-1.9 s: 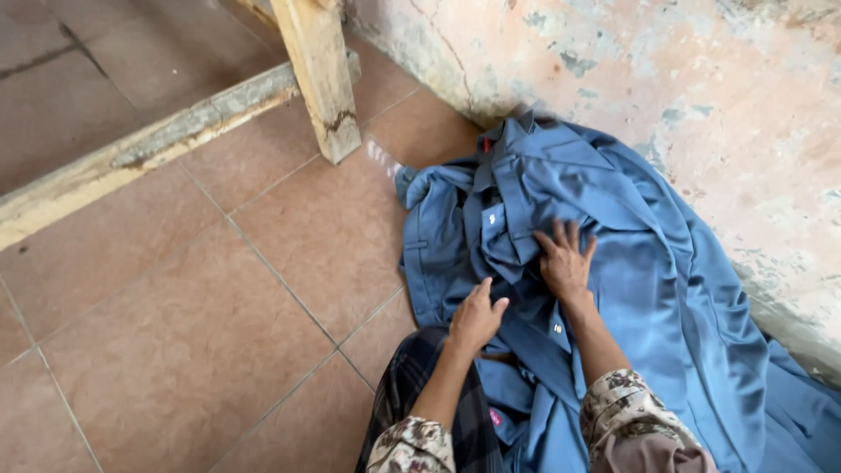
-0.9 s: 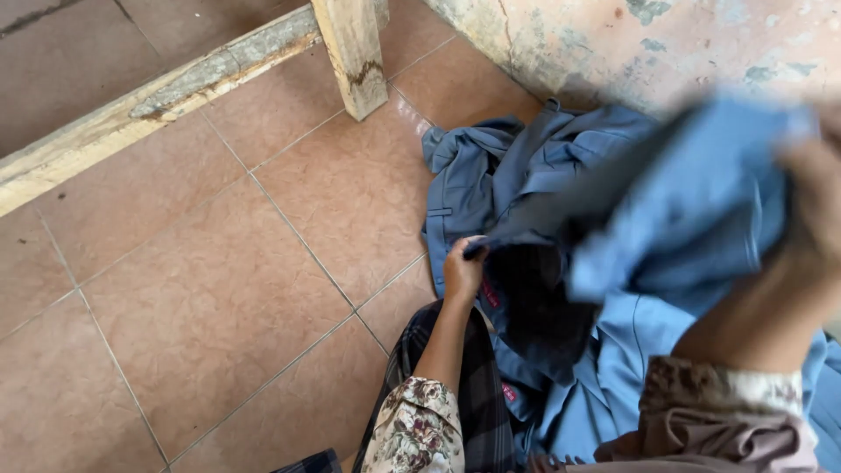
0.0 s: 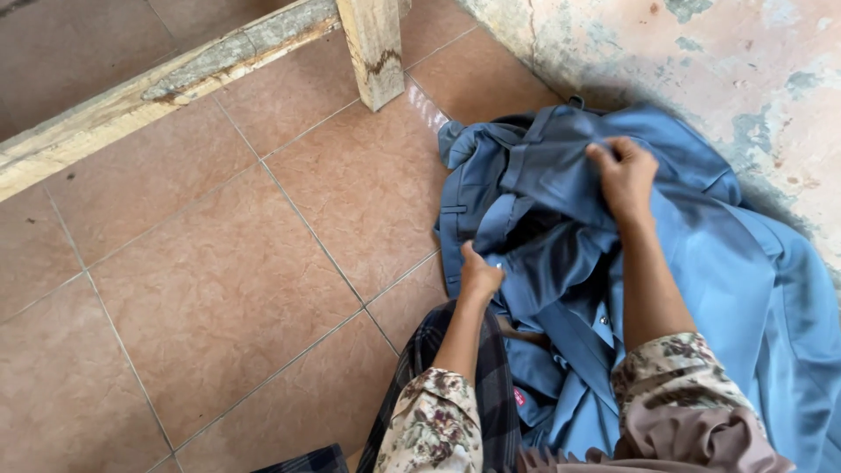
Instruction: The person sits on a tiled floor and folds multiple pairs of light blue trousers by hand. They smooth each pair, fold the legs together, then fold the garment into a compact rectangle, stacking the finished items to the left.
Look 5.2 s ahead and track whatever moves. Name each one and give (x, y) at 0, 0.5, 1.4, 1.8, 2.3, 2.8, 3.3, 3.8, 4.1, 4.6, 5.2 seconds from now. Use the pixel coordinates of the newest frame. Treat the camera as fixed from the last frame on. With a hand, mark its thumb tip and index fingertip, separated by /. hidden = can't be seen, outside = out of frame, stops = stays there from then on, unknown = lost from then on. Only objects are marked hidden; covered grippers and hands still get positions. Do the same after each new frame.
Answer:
light blue trousers: (644, 256) (625, 257) (617, 256) (601, 256) (514, 242) (376, 264) (263, 328) (295, 319) (246, 340) (258, 337) (168, 424)
left hand: (494, 271)/(467, 244) (445, 277)/(437, 277) (436, 217)/(436, 220) (447, 212)/(432, 228) (320, 224)/(325, 236) (170, 362)/(194, 372) outside/(46, 471) (176, 415)/(180, 425) (127, 431)/(134, 439) (179, 402)/(204, 415) outside
right hand: (594, 148)/(600, 143) (523, 172)/(529, 156) (465, 254)/(477, 238) (444, 246)/(450, 252) (452, 260)/(433, 243) (373, 284)/(354, 281) (340, 289)/(320, 282) (371, 302)/(338, 293) (353, 279)/(320, 273) (401, 302)/(398, 262) (329, 326)/(315, 310)

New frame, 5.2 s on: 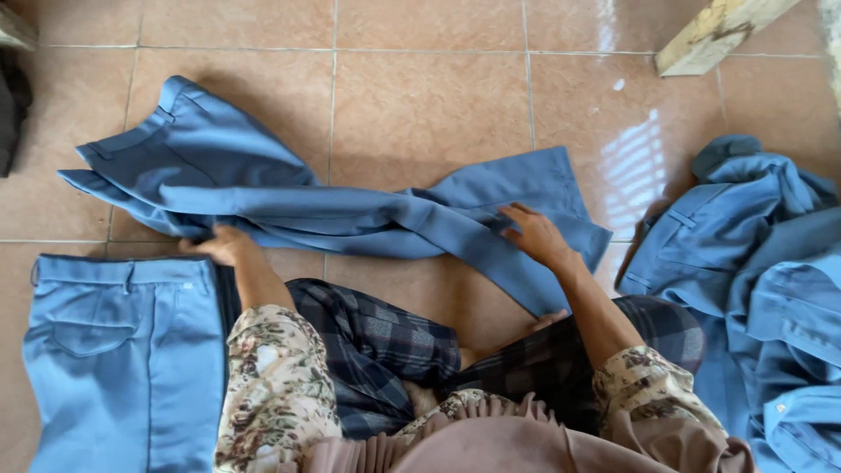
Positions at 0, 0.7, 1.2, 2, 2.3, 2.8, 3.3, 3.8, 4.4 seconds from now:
light blue trousers: (348, 214) (345, 202) (353, 171) (338, 163) (351, 162) (347, 166) (352, 180) (340, 187) (366, 193)
left hand: (224, 223)/(199, 226) (320, 181)/(320, 164) (334, 186)/(319, 160) (345, 199)/(351, 186) (334, 173)/(331, 160) (307, 237)/(322, 217) (333, 256)/(341, 254) (281, 200)/(279, 190) (397, 227)/(375, 207)
right hand: (505, 230)/(500, 208) (561, 225)/(577, 221) (602, 164)/(619, 151) (542, 172)/(551, 163) (567, 101)/(581, 90) (567, 204)/(571, 188) (552, 254)/(556, 255) (577, 216)/(572, 227) (545, 222)/(536, 201)

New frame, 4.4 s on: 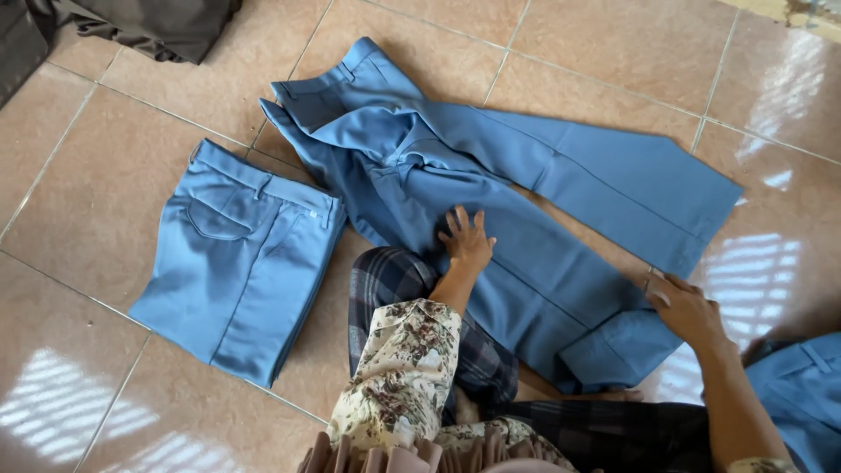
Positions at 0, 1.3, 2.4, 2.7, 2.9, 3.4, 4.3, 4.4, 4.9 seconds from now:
light blue trousers: (480, 197) (461, 182) (444, 177) (443, 164) (451, 192) (456, 197) (444, 200) (445, 200) (434, 199)
left hand: (495, 239)/(481, 213) (418, 183)/(394, 166) (500, 268)/(480, 218) (503, 263)/(482, 213) (502, 260)/(479, 223) (449, 171)/(449, 186) (379, 208)/(372, 213) (379, 197)/(369, 202) (351, 231)/(341, 232)
right hand: (650, 296)/(647, 272) (622, 294)/(638, 293) (700, 141)/(714, 132) outside (732, 306)/(764, 273) (720, 306)/(733, 279) (665, 316)/(665, 288) (673, 307)/(677, 285) (652, 314)/(645, 287)

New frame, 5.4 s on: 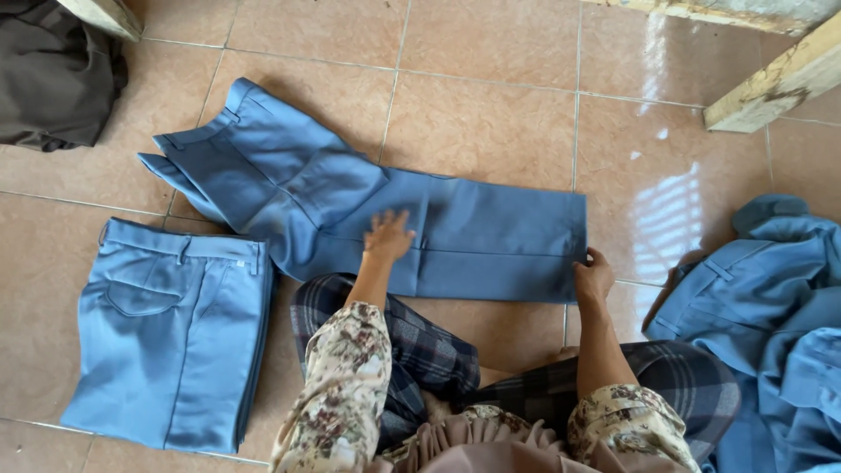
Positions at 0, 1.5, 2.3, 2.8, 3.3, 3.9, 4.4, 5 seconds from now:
light blue trousers: (361, 210) (362, 216) (367, 213) (393, 222) (510, 241) (548, 253) (466, 233) (455, 224)
left hand: (408, 231)/(402, 214) (436, 226)/(429, 202) (426, 235)/(406, 210) (445, 242)/(427, 228) (558, 293)/(553, 273) (608, 345)/(617, 326) (363, 208)/(361, 197) (310, 210)/(303, 195)
right hand: (574, 263)/(587, 247) (546, 242)/(561, 223) (558, 249)/(596, 235) (615, 233)/(640, 213) (789, 274)/(808, 255) (754, 253)/(829, 233) (468, 240)/(490, 194) (426, 267)/(428, 263)

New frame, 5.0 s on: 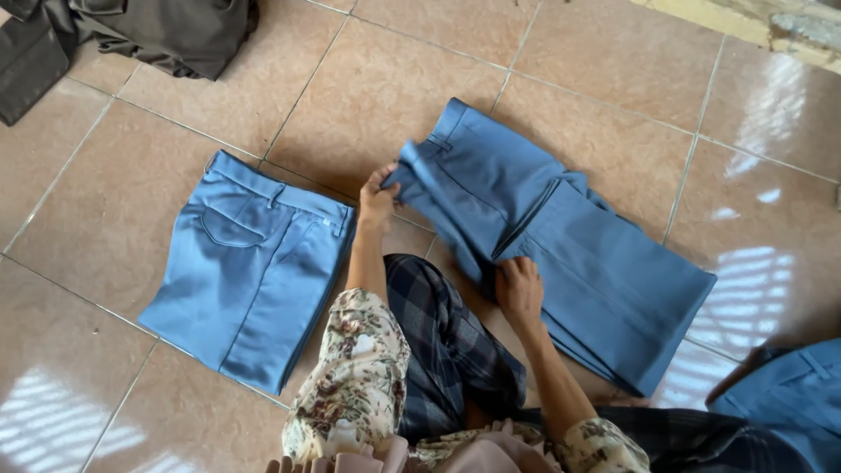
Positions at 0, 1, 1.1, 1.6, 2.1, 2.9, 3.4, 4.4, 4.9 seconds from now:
light blue trousers: (539, 236) (511, 237) (512, 238) (520, 237) (482, 211) (499, 224) (507, 222) (506, 221) (514, 223)
left hand: (397, 186)/(394, 170) (378, 212)/(353, 178) (390, 203)/(377, 161) (508, 254)/(499, 226) (452, 218)/(449, 209) (498, 252)/(509, 238) (543, 272)/(555, 249) (494, 284)/(492, 283) (507, 280)/(505, 281)
right hand: (497, 271)/(501, 268) (500, 302)/(500, 281) (534, 295)/(532, 278) (651, 308)/(667, 323) (621, 260)/(627, 261) (652, 308)/(661, 315) (590, 278)/(605, 254) (650, 307)/(677, 301) (648, 307)/(679, 300)

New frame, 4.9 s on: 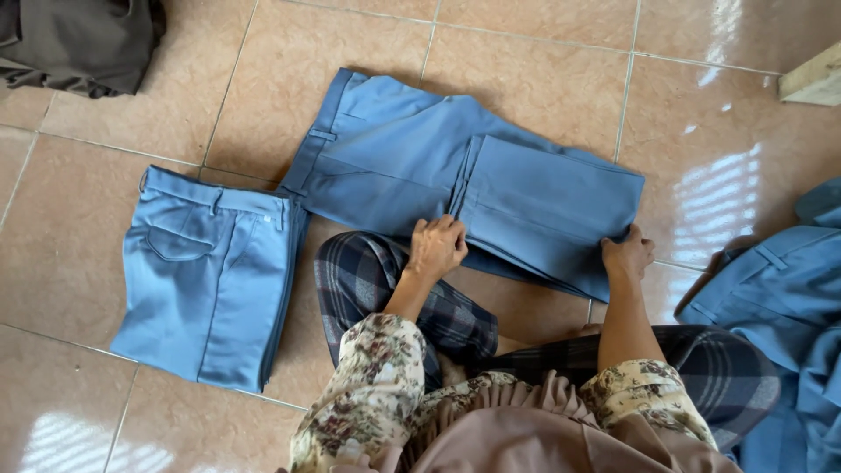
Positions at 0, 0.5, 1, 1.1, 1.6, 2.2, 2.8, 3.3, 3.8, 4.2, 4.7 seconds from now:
light blue trousers: (460, 184) (455, 189) (510, 193) (534, 201) (519, 196) (501, 207) stops
left hand: (459, 241)/(455, 243) (459, 256)/(456, 254) (501, 239)/(494, 213) (520, 252)/(516, 225) (511, 214)/(513, 209) (419, 210)/(411, 200) (567, 297)/(579, 262) (567, 300)/(579, 269) (563, 289)/(561, 267) (466, 195)/(461, 172) (443, 203)/(409, 187)
right hand: (605, 240)/(633, 228) (605, 240)/(635, 229) (682, 232)/(694, 212) (705, 235)/(717, 216) (540, 182)/(568, 153) (563, 237)/(573, 219) (605, 197)/(607, 186) (618, 164)/(620, 164) (533, 185)/(539, 164) (516, 219)/(524, 194) (502, 215)/(509, 189)

